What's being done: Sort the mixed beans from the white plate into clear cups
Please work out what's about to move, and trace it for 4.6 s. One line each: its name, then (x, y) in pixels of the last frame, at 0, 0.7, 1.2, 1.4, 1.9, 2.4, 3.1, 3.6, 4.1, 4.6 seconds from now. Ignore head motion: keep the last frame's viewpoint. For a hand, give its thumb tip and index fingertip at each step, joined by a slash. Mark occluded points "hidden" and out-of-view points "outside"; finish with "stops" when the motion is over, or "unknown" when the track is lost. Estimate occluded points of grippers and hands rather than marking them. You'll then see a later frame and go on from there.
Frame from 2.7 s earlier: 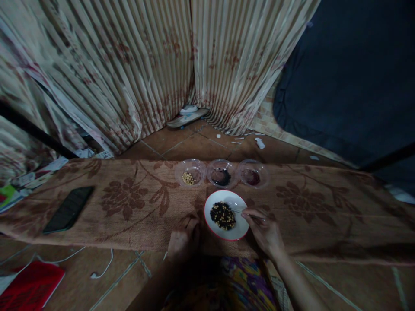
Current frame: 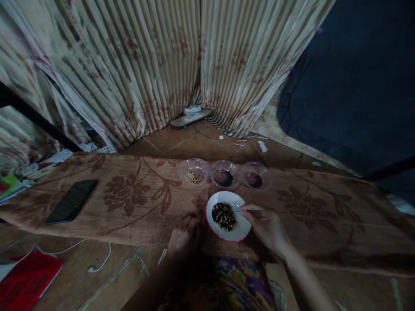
metal tweezers: (243, 209) (250, 216) (234, 205) (249, 215) (232, 205) (243, 225) (234, 216) (247, 219) (248, 214) (254, 212)
right hand: (242, 212)/(238, 213) (246, 216)/(243, 218) (232, 207)/(227, 207) (245, 215)/(242, 216) (229, 208)/(224, 209) (237, 225)/(233, 227) (231, 216)/(227, 216) (244, 219)/(241, 219) (245, 213)/(241, 214) (251, 213)/(249, 212)

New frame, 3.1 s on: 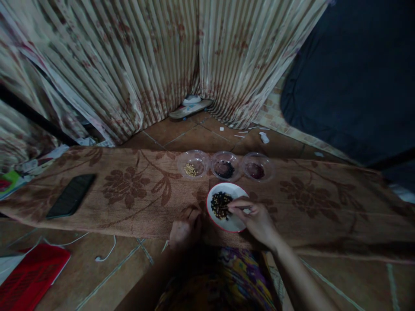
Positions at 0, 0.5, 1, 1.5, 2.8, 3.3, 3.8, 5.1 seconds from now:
metal tweezers: (235, 207) (248, 210) (249, 205) (255, 203) (254, 205) (255, 205) (256, 207) hidden
right hand: (232, 207)/(228, 208) (245, 210)/(242, 210) (246, 205)/(242, 206) (253, 204)/(250, 203) (252, 205)/(249, 206) (252, 206)/(250, 206) (253, 209)/(250, 209) unknown

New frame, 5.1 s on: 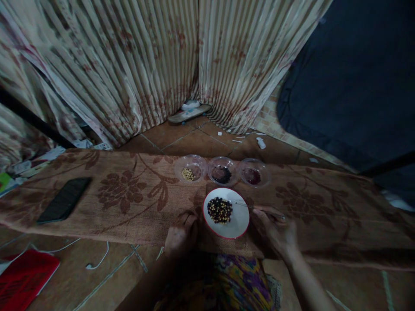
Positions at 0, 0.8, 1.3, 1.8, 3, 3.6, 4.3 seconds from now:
metal tweezers: hidden (252, 208) (249, 209) (249, 212) (247, 214) (248, 213) (274, 199)

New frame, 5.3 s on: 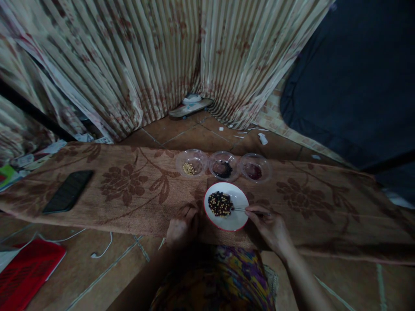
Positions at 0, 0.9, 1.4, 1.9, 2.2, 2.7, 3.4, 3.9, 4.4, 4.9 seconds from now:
metal tweezers: (250, 211) (250, 211) (250, 211) (264, 203) (285, 172) (252, 212) (248, 214) (248, 215) (258, 207) (281, 179)
right hand: (247, 212)/(245, 213) (248, 212)/(246, 212) (248, 212)/(246, 213) (261, 202)/(259, 202) (281, 172)/(280, 173) (250, 211)/(249, 211) (246, 214)/(244, 217) (246, 216)/(245, 217) (258, 208)/(256, 209) (279, 178)/(277, 180)

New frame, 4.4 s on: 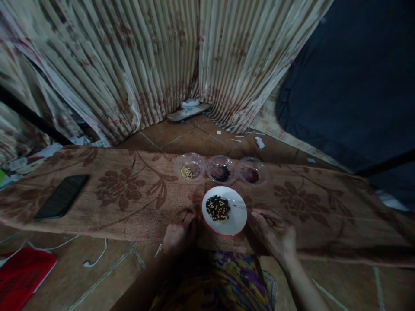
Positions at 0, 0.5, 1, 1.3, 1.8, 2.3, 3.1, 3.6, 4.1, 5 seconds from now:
metal tweezers: (255, 212) (278, 183) (248, 214) (247, 213) (247, 215) (282, 176) (248, 212) (246, 213) stops
right hand: (256, 212)/(254, 213) (275, 182)/(274, 184) (245, 214)/(243, 215) (245, 214)/(243, 215) (246, 216)/(244, 217) (280, 177)/(277, 178) (246, 213)/(244, 214) stops

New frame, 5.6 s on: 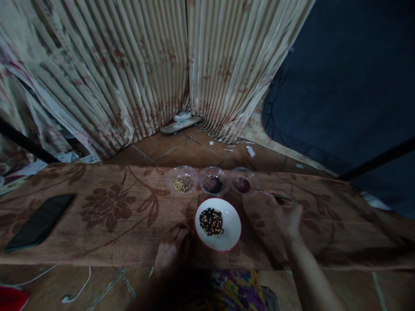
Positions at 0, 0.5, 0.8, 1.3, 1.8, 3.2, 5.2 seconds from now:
metal tweezers: (270, 194) (253, 214) (240, 225) (240, 225) (247, 220) (238, 221) (265, 212)
right hand: (265, 194)/(265, 195) (250, 214)/(250, 214) (237, 226)/(236, 227) (238, 225)/(236, 226) (247, 221)/(246, 220) (235, 222)/(232, 223) (259, 213)/(260, 212)

